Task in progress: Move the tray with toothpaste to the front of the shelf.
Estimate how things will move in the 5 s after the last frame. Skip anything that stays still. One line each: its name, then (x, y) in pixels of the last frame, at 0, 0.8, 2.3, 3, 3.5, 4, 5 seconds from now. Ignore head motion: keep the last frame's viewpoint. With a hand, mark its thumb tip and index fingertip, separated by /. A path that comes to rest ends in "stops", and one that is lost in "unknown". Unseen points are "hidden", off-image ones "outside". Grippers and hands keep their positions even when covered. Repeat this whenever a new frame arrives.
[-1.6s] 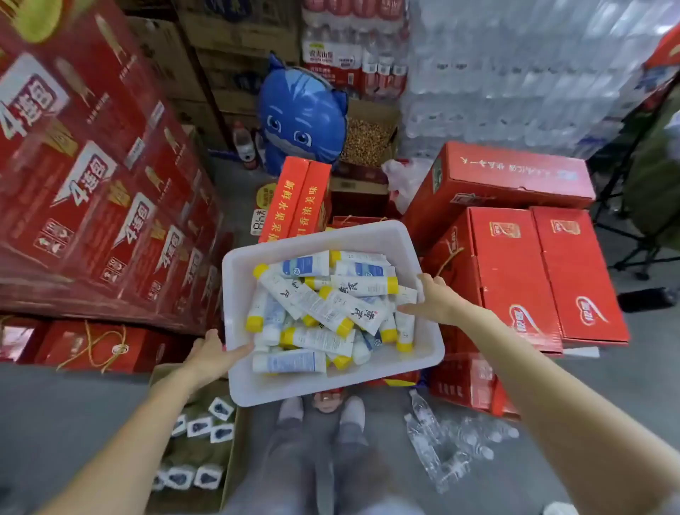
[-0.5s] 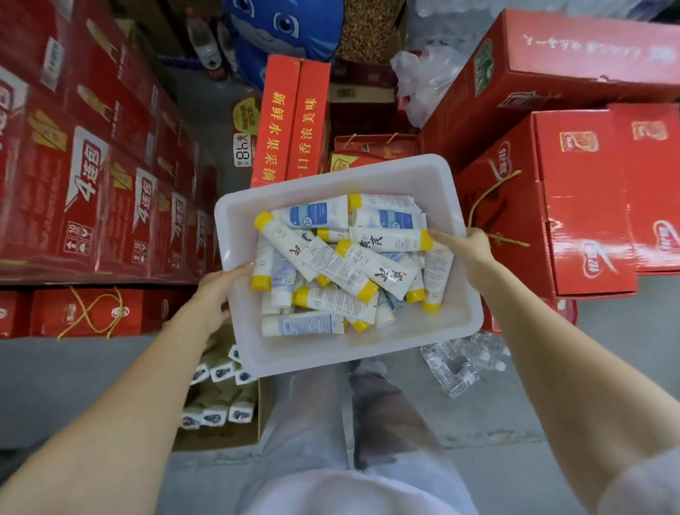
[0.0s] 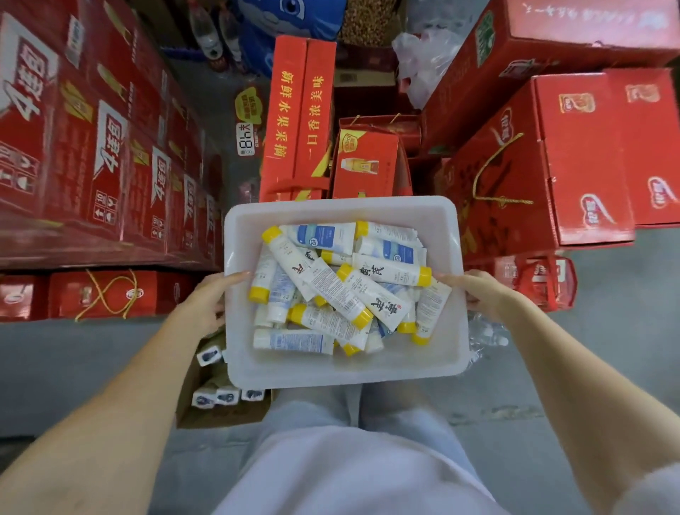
white plastic tray: (345, 292) (346, 436) outside outside outside outside outside
left hand: (253, 271)/(250, 276) (253, 502)/(249, 486) outside outside outside outside outside
right hand: (429, 275)/(442, 283) (413, 379)/(431, 340) outside outside outside outside outside

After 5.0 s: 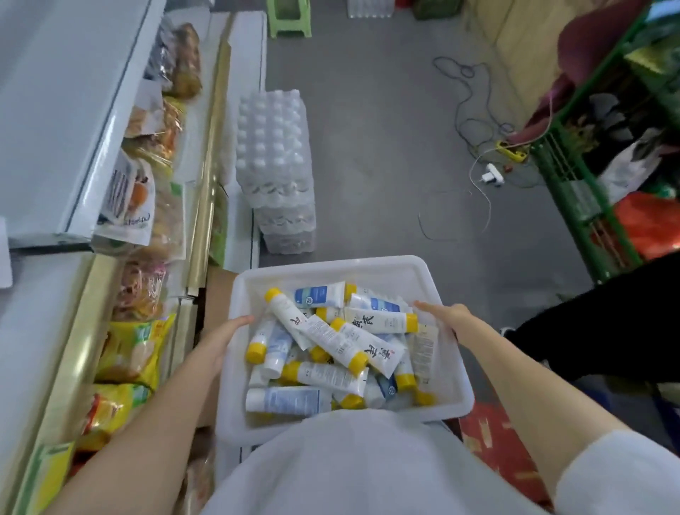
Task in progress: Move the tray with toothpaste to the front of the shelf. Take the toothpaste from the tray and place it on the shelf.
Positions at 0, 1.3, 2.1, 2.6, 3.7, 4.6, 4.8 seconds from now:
white plastic tray: (342, 348) (275, 94) (275, 94) (268, 100) (265, 90) (263, 72) (263, 72)
white tube with yellow cap: (334, 343) (334, 343) (334, 343) (334, 343) (273, 107) (260, 109) (258, 117)
left hand: (256, 317)/(255, 324) (237, 112)/(245, 130) (247, 114)/(257, 141) (251, 121)/(253, 125) (267, 122)/(271, 144) (250, 102)/(255, 109) (248, 115)/(252, 115)
right hand: (409, 301)/(441, 316) (257, 44)/(273, 42) (249, 45)/(267, 58) (250, 53)/(266, 62) (274, 103)/(283, 106) (264, 103)/(267, 111) (258, 101)/(261, 104)

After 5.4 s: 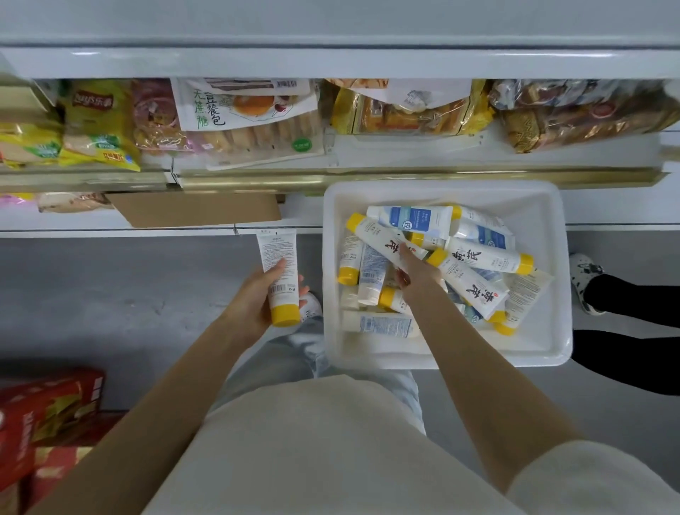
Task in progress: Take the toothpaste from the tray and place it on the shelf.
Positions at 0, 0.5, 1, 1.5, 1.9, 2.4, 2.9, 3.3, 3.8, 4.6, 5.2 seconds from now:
white tube with yellow cap: (280, 276) (285, 256) (313, 260) (299, 326) hidden hidden hidden hidden hidden hidden hidden
white tube with yellow cap: (386, 240) (385, 247) (386, 272) (420, 330) hidden hidden hidden hidden hidden hidden hidden
left hand: (287, 262)/(295, 263) (302, 259)/(298, 243) (331, 259)/(337, 234) (317, 282)/(328, 246) unknown
right hand: (400, 241)/(403, 254) (404, 250)/(408, 247) (415, 224)/(404, 234) (422, 238)/(413, 246) unknown

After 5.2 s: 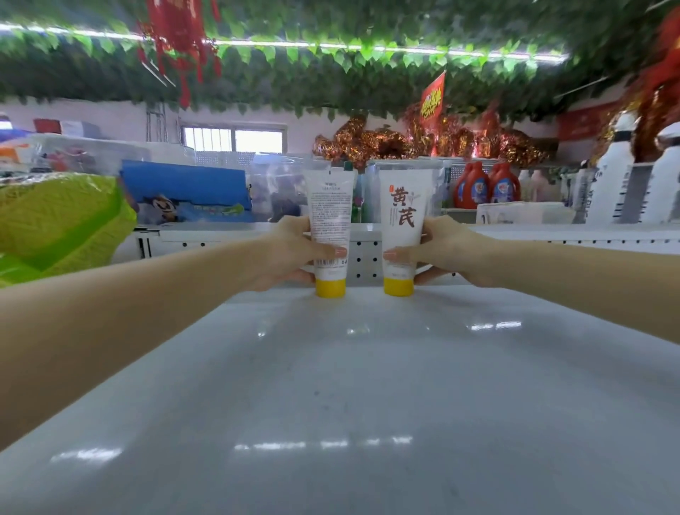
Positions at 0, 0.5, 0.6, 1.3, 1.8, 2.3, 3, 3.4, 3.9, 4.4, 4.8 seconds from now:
left hand: (342, 255)/(342, 232) (347, 275)/(342, 250) (342, 278)/(341, 253) (336, 270)/(333, 253) (335, 270)/(332, 252) (337, 272)/(335, 254) (337, 273)/(334, 256) (347, 247)/(307, 234) unknown
right hand: (384, 254)/(384, 238) (391, 269)/(386, 253) (385, 269)/(386, 255) (376, 269)/(383, 257) (381, 267)/(380, 258) (388, 269)/(385, 256) (385, 268)/(388, 255) (401, 273)/(428, 254) unknown

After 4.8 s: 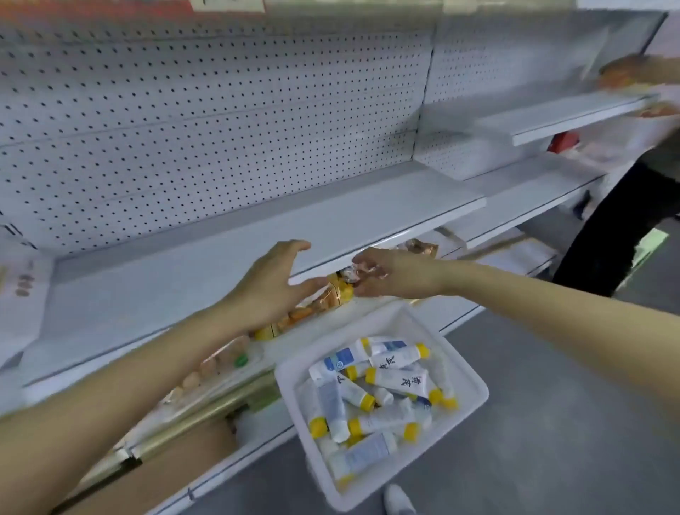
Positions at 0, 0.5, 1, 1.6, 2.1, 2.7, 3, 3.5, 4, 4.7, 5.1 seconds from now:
blue and white tube: (333, 408) (333, 408) (333, 408) (333, 407) (324, 412) (261, 444) (244, 459) (266, 438) (279, 376) (259, 301) (254, 222)
blue and white tube: (339, 361) (339, 361) (339, 361) (339, 361) (339, 361) (336, 364) (337, 369) (338, 385) (335, 332) (333, 261) (337, 197)
left hand: (327, 277)/(312, 240) (354, 459)/(313, 442) (314, 450)/(296, 462) (302, 431)/(306, 435) (312, 404)/(321, 406) (250, 437)/(263, 432) (236, 452)/(248, 446) (259, 426)/(269, 423) (275, 365)/(281, 357) (254, 288)/(257, 280) (247, 204)/(257, 196)
right hand: (351, 288)/(353, 258) (373, 417)/(367, 402) (347, 416)/(354, 414) (330, 425)/(338, 427) (330, 435)/(325, 432) (345, 362)/(346, 352) (337, 370)/(339, 357) (336, 386)/(342, 372) (334, 318)/(327, 318) (334, 246)/(346, 223) (339, 169)/(352, 157)

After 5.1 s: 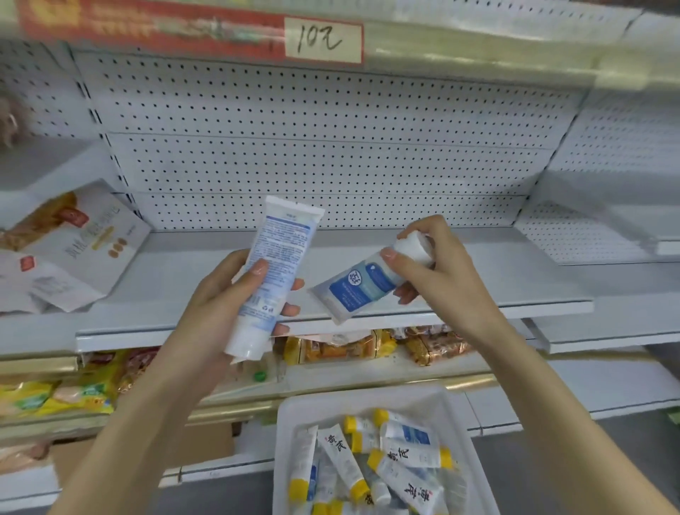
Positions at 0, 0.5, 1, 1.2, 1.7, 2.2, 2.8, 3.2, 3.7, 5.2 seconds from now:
blue and white tube: (273, 277) (297, 54) outside outside outside outside outside outside stops
blue and white tube: (372, 278) (479, 57) outside outside outside outside outside outside outside outside
left hand: (266, 262)/(285, 252) (290, 13)/(312, 7) outside outside outside outside outside (452, 5)/outside (442, 9)/outside outside/(429, 5)
right hand: (386, 246)/(404, 238) (537, 50)/(537, 39) outside outside outside outside (466, 8)/outside (477, 26)/(474, 3) (467, 22)/(465, 8) (466, 25)/(465, 17)

